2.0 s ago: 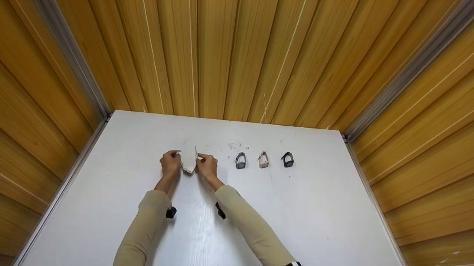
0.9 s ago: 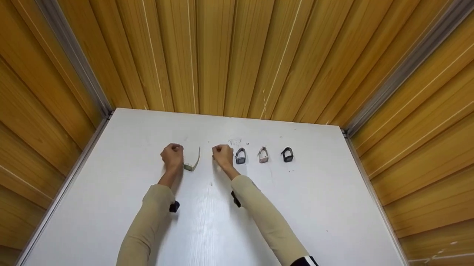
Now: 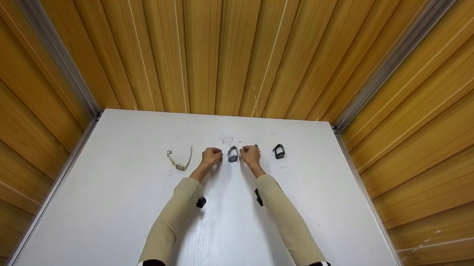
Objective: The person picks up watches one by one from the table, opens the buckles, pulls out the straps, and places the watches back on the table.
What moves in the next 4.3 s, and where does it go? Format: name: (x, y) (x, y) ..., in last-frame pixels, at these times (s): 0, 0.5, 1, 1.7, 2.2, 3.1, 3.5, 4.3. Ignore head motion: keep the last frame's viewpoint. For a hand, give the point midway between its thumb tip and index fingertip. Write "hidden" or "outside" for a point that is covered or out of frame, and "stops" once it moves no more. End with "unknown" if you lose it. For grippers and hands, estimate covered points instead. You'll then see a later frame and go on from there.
blue-gray watch: (233, 155) (233, 156) (231, 159) (228, 164) stops
left hand: (225, 155) (230, 158) (231, 158) (231, 165) stops
right hand: (246, 150) (241, 155) (238, 156) (239, 161) stops

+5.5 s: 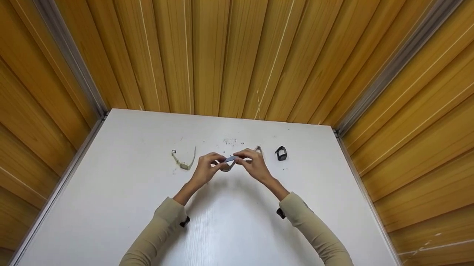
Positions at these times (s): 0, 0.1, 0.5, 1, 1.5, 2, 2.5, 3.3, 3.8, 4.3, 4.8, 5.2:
right hand: (238, 159) (239, 159) (241, 156) (242, 154) (241, 154) (244, 151) (243, 153) (239, 156) stops

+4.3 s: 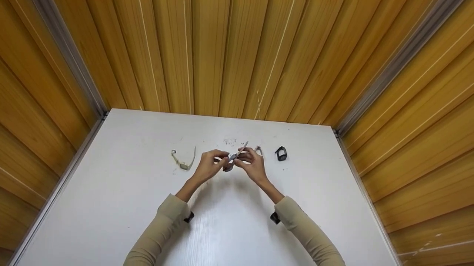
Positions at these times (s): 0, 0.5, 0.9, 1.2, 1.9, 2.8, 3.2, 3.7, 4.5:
left hand: (233, 159) (238, 160) (234, 160) (236, 161) (234, 162) (234, 159) (235, 160) (228, 155) (221, 155)

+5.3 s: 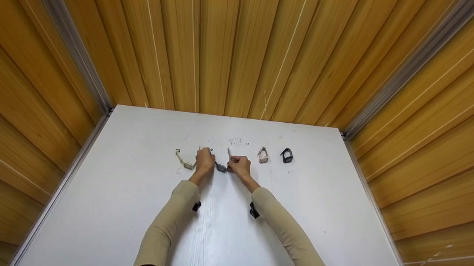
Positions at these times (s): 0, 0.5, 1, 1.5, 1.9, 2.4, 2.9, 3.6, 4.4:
pink watch: (263, 157) (263, 157) (263, 157) (263, 157) (265, 158) (260, 158) (244, 167) stops
left hand: (216, 158) (216, 159) (230, 151) (257, 159) (262, 161) (258, 159) (244, 166) stops
right hand: (233, 162) (232, 161) (263, 157) (278, 157) (271, 159) (267, 159) (253, 159) stops

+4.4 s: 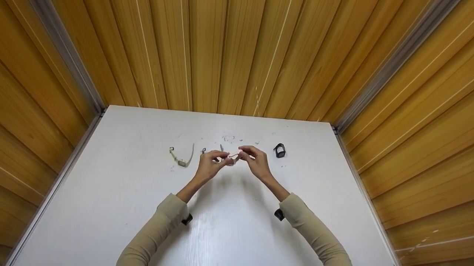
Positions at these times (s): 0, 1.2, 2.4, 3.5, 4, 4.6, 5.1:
right hand: (243, 153) (241, 161) (245, 157) (244, 151) (246, 150) (250, 142) (246, 147)

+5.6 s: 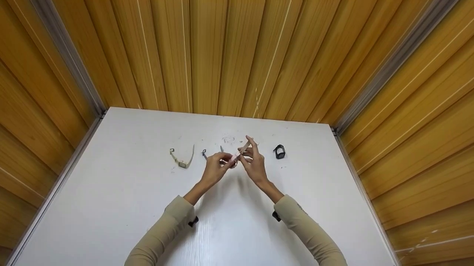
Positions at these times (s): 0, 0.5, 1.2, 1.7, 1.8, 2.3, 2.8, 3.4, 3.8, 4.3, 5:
pink watch: (235, 160) (234, 161) (235, 163) (235, 161) (235, 161) (233, 161) (232, 163) (236, 162) (238, 161) (239, 166) (242, 166)
left hand: (238, 161) (239, 155) (239, 157) (238, 162) (238, 163) (236, 160) (234, 157) (233, 153) (234, 153) (233, 156) (254, 146)
right hand: (247, 149) (244, 150) (245, 150) (246, 147) (246, 147) (241, 156) (240, 158) (245, 158) (252, 152) (250, 158) (286, 149)

